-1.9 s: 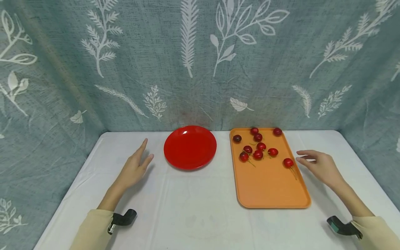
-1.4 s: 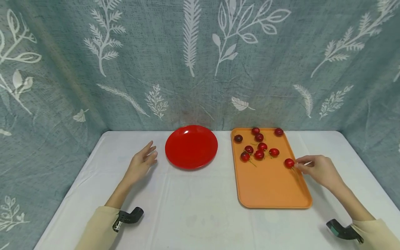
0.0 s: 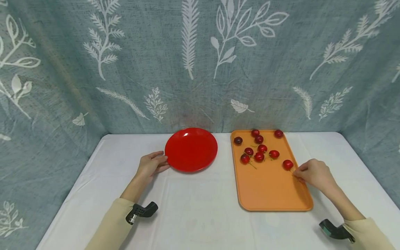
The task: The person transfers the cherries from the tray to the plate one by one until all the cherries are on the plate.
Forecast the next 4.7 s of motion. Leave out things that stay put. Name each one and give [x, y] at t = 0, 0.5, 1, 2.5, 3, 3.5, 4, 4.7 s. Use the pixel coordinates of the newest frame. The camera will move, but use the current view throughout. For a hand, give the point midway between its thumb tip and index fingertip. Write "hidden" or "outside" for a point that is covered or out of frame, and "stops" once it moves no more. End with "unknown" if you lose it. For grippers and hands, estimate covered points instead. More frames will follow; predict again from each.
red cherry with stem: [288, 165] [276, 153] [254, 140] [197, 134] [193, 135] [192, 135] [187, 137] [187, 137]
right hand: [285, 174] [273, 162] [250, 148] [193, 140] [187, 142] [187, 141] [187, 141] [198, 129]

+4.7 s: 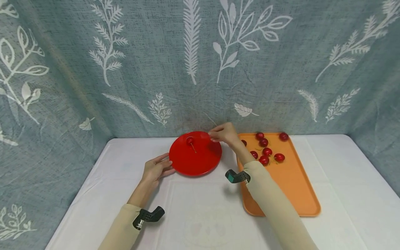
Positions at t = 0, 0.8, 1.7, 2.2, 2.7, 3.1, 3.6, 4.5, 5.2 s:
red cherry with stem: [259, 136] [259, 136] [259, 136] [262, 135] [263, 135] [254, 129] [242, 127] [216, 130] [203, 139]
right hand: [202, 133] [239, 127] [259, 137] [260, 139] [261, 136] [253, 130] [241, 130] [214, 134] [199, 142]

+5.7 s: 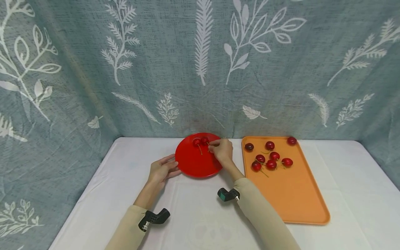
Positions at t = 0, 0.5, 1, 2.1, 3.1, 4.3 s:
dark red cherry with stem: [292, 141] [292, 141] [292, 141] [292, 141] [292, 141] [285, 137]
right hand: [202, 144] [201, 144] [207, 140] [272, 132] [286, 139] [282, 136]

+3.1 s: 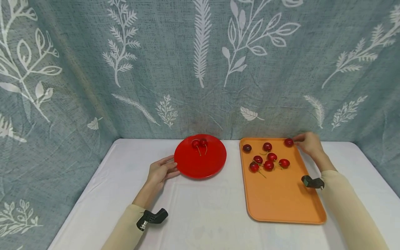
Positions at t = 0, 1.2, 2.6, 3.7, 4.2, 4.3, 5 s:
dark red cherry with stem: [289, 142] [282, 138] [232, 137] [212, 142] stops
right hand: [283, 140] [279, 137] [230, 137] [210, 140] [207, 142] [208, 142] [216, 134]

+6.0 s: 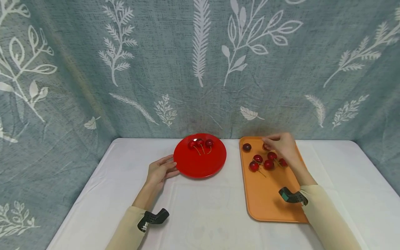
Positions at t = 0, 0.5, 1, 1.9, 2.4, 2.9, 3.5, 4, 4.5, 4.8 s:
red cherry with stem: [272, 156] [272, 156] [272, 156] [273, 148] [260, 143] [243, 138] [224, 136] [217, 140] [216, 143] [215, 143]
right hand: [253, 139] [265, 154] [267, 164] [269, 154] [257, 150] [241, 146] [220, 144] [212, 146] [208, 146] [208, 146]

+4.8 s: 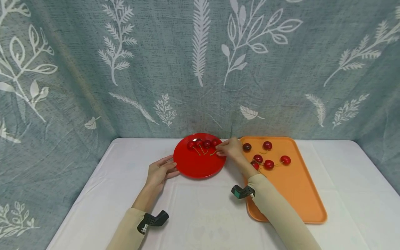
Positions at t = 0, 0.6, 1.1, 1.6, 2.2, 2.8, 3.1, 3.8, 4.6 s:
red cherry with stem: [285, 160] [285, 160] [285, 160] [285, 160] [285, 160] [283, 157] [288, 152] [270, 141] [225, 139]
right hand: [208, 146] [213, 141] [230, 135] [255, 145] [266, 159] [268, 162] [273, 157] [261, 149] [219, 148]

